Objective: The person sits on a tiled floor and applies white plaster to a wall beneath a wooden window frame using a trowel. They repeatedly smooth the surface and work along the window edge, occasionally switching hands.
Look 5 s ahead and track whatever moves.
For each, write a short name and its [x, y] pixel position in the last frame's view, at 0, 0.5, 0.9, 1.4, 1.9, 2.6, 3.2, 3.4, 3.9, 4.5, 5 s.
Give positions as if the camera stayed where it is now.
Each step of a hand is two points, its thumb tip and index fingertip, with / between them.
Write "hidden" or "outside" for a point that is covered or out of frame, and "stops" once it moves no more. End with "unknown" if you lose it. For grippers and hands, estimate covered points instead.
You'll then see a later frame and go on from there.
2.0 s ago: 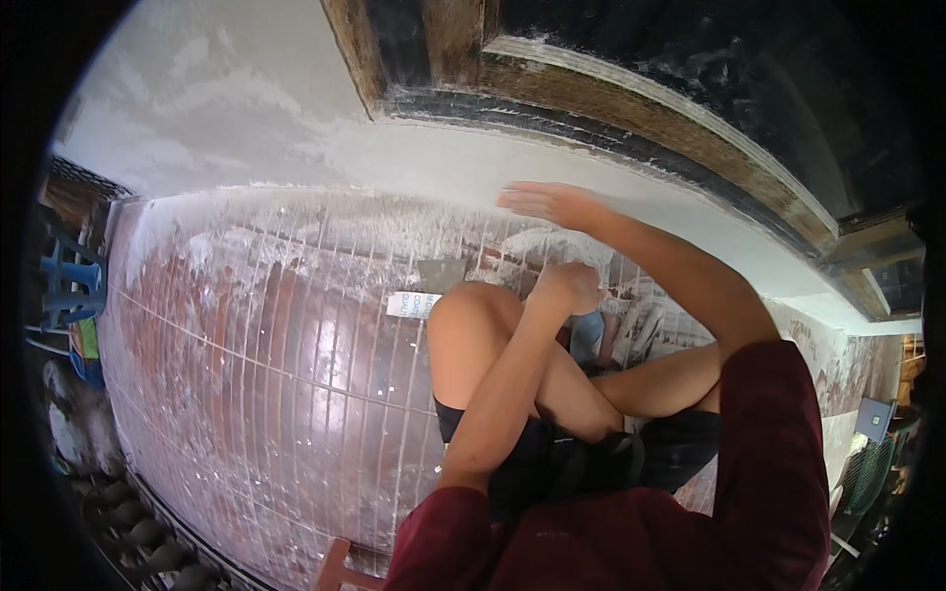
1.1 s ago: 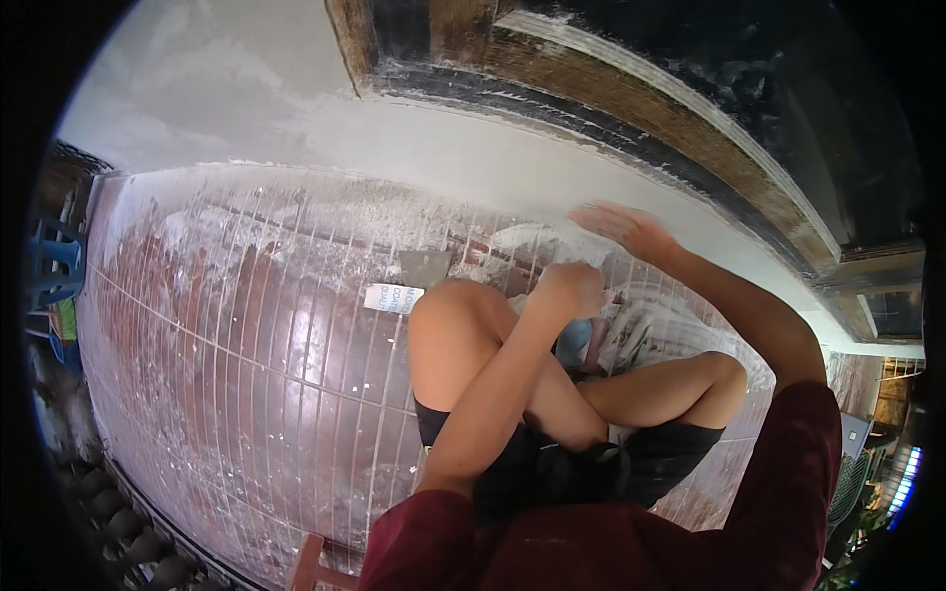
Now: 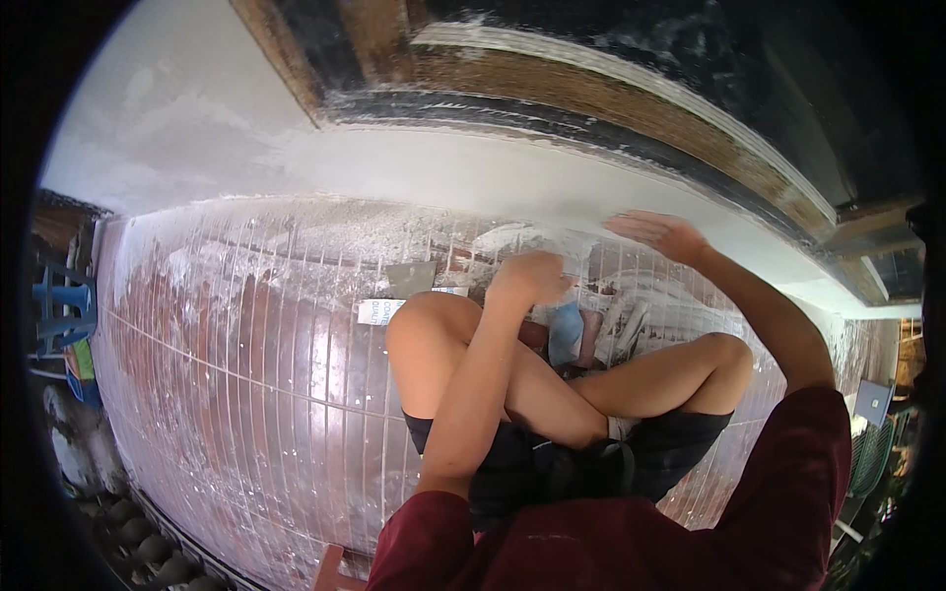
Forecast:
folded reddish-brown sandpaper: [627, 225] [619, 245] [610, 265] [597, 295] [640, 257] [513, 185] [648, 231] [563, 200] [618, 222] [562, 207] [544, 263]
left hand: [572, 282]/[551, 274] [563, 286]/[537, 285] [549, 273]/[527, 264] [617, 314]/[622, 284] [637, 264]/[654, 238] [483, 189]/[531, 197] [621, 233]/[661, 242] [531, 203]/[582, 210] [591, 223]/[631, 230] [530, 207]/[579, 216] [540, 273]/[545, 263]
right hand: [644, 233]/[612, 221] [524, 205]/[485, 197] [571, 220]/[540, 205] [598, 295]/[578, 291] [620, 268]/[613, 259] [573, 323]/[565, 305] [567, 326]/[559, 311] [569, 325]/[563, 311] [575, 327]/[563, 303] [587, 322]/[575, 296] [582, 293]/[582, 253]

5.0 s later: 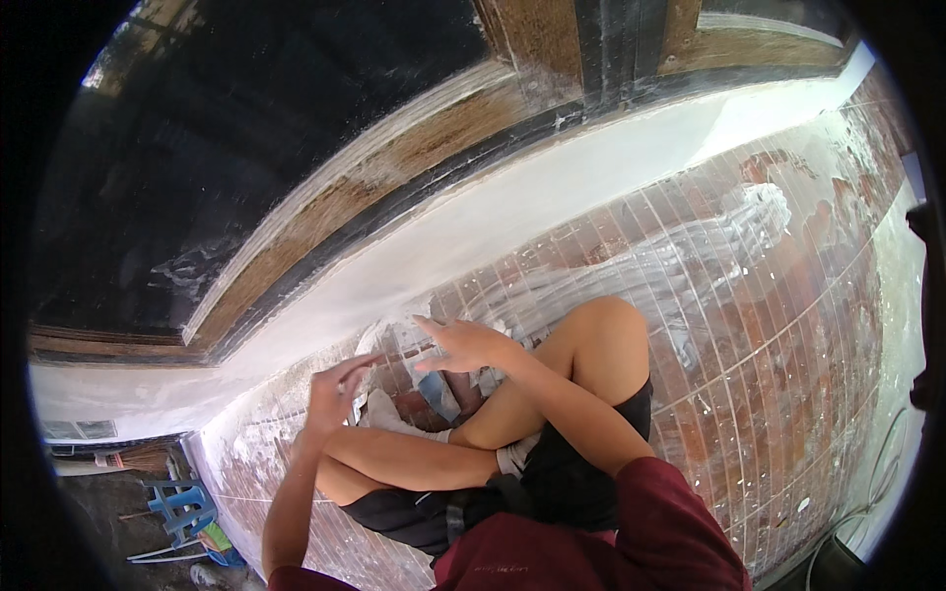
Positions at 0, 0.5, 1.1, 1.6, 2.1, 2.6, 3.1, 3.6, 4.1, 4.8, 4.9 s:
folded reddish-brown sandpaper: [364, 363] [404, 329] [411, 312] [413, 305] [672, 191] [670, 159] [688, 157] [687, 156] [677, 162] [698, 149] [700, 152]
left hand: [363, 373]/[367, 361] [387, 333]/[374, 314] unknown
right hand: [415, 361]/[412, 322] [400, 343]/[386, 325] [410, 327]/[413, 326] [411, 320]/[413, 318] [670, 195]/[674, 185] [663, 163]/[678, 147] [676, 162]/[692, 146] [674, 164]/[695, 147] [671, 170]/[693, 151] [687, 163]/[706, 142] [689, 163]/[708, 141]

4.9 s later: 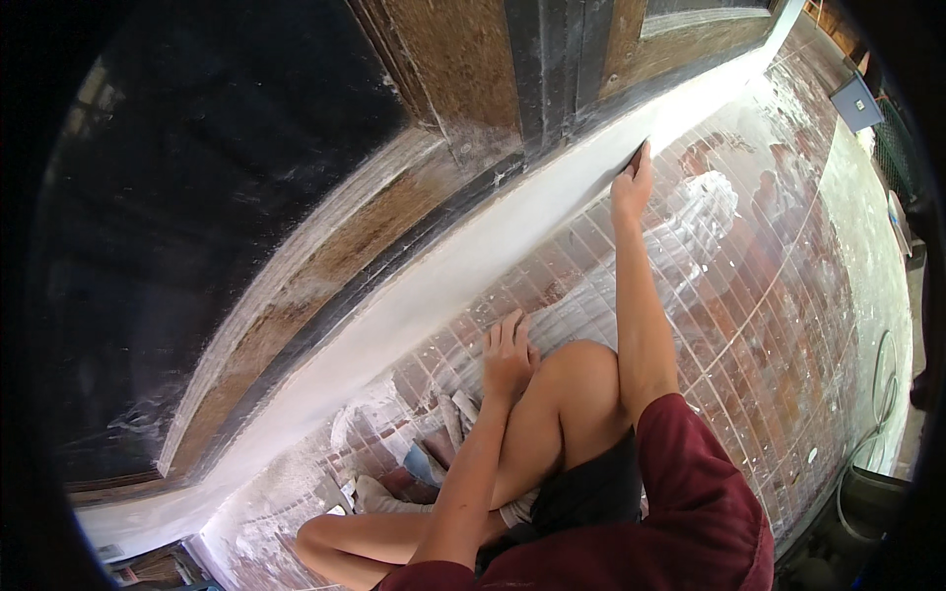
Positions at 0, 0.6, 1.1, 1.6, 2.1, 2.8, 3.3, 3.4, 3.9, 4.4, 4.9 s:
folded reddish-brown sandpaper: [637, 158] [638, 155] [622, 181] [633, 151] [641, 116] [586, 243] [621, 356] [633, 328] [626, 184] [614, 135] [647, 111]
left hand: [528, 346]/[526, 318] [529, 345]/[526, 318] [528, 345]/[526, 317] [528, 344]/[527, 317] [528, 345]/[526, 319] [510, 322]/[505, 299] [643, 357]/[628, 337] [638, 349]/[646, 315] [600, 202]/[637, 175] [600, 160]/[624, 133] [634, 134]/[659, 106]
right hand: [628, 172]/[643, 145] [632, 159]/[649, 135] [617, 188]/[631, 162] [629, 162]/[644, 135] [622, 145]/[638, 110] [606, 258]/[609, 227] [638, 358]/[642, 314] [659, 337]/[670, 306] [721, 372]/[736, 355] [720, 377]/[736, 357] [719, 381]/[738, 357]

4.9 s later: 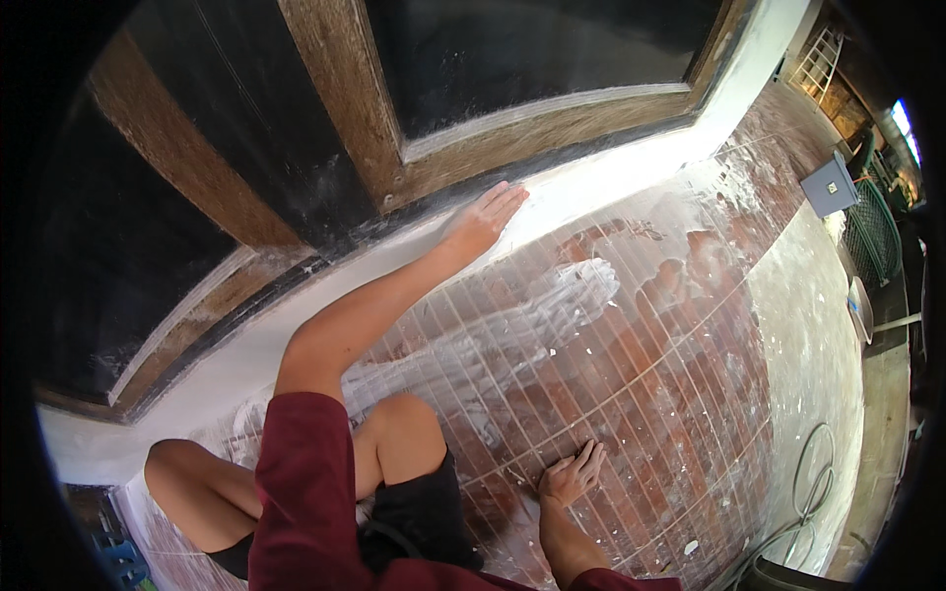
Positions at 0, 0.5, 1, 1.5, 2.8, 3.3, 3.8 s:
folded reddish-brown sandpaper: [510, 201] [447, 234] [436, 256] [480, 258] [423, 252] [483, 210] [364, 285]
left hand: [494, 223]/[523, 197] [431, 251]/[463, 225] [412, 275]/[447, 253] [457, 270]/[490, 252] [408, 260]/[447, 238] [468, 230]/[501, 202] [351, 292]/[388, 268]

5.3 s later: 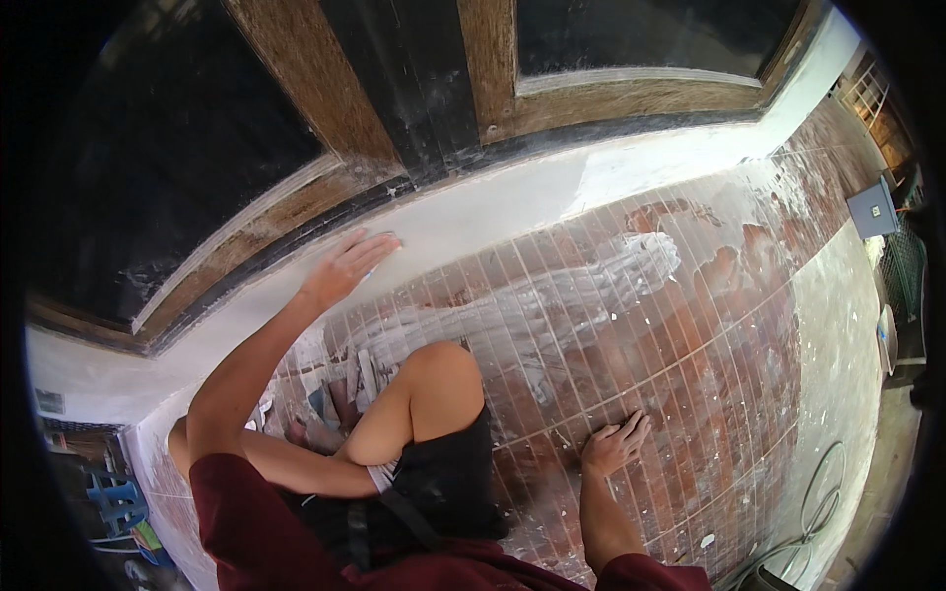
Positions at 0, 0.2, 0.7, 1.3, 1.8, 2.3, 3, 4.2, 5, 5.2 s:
folded reddish-brown sandpaper: [378, 253] [461, 206] [553, 196] [322, 366] [343, 389] [306, 341] [253, 307] [187, 345] [191, 347] [177, 353]
left hand: [365, 268]/[397, 242] [447, 222]/[482, 192] [546, 222]/[571, 202] [318, 360]/[325, 353] [329, 378]/[342, 369] [290, 339]/[298, 315] [322, 375]/[328, 374] [297, 370]/[305, 365] [316, 373]/[325, 362] [302, 374]/[310, 369]
right hand: [618, 427]/[643, 410] [617, 427]/[643, 411] [618, 428]/[643, 412] [631, 404]/[641, 394] [331, 338]/[325, 337] [298, 350]/[309, 339] [265, 315]/[245, 314] [199, 340]/[182, 347] [199, 343]/[185, 349] [187, 348]/[172, 353]

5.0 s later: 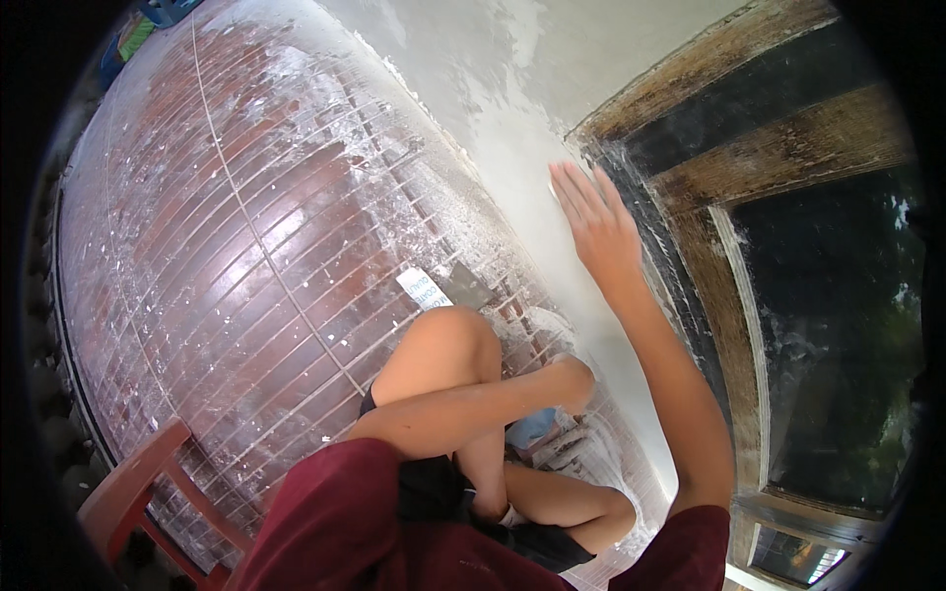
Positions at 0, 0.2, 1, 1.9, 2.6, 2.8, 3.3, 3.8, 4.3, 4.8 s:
folded reddish-brown sandpaper: [566, 192] [549, 155] [617, 439] [508, 77] [554, 132] [552, 163] [564, 176] [556, 171] [548, 208] [496, 192]
left hand: [564, 404]/[567, 396] [562, 391]/[559, 386] [629, 426]/[609, 403] [529, 77]/[491, 44] [570, 131]/[535, 104] [584, 164]/[547, 135] [593, 183]/[562, 152] [587, 178]/[558, 149] [562, 206]/[535, 190] [505, 193]/[494, 184]
right hand: [580, 217]/[560, 176] [565, 185]/[548, 142] [628, 443]/[627, 430] [645, 487]/[638, 470] [619, 499]/[622, 477] [621, 500]/[624, 477] [608, 496]/[607, 472] [632, 462]/[631, 438] [617, 435]/[611, 414] [614, 440]/[609, 416]

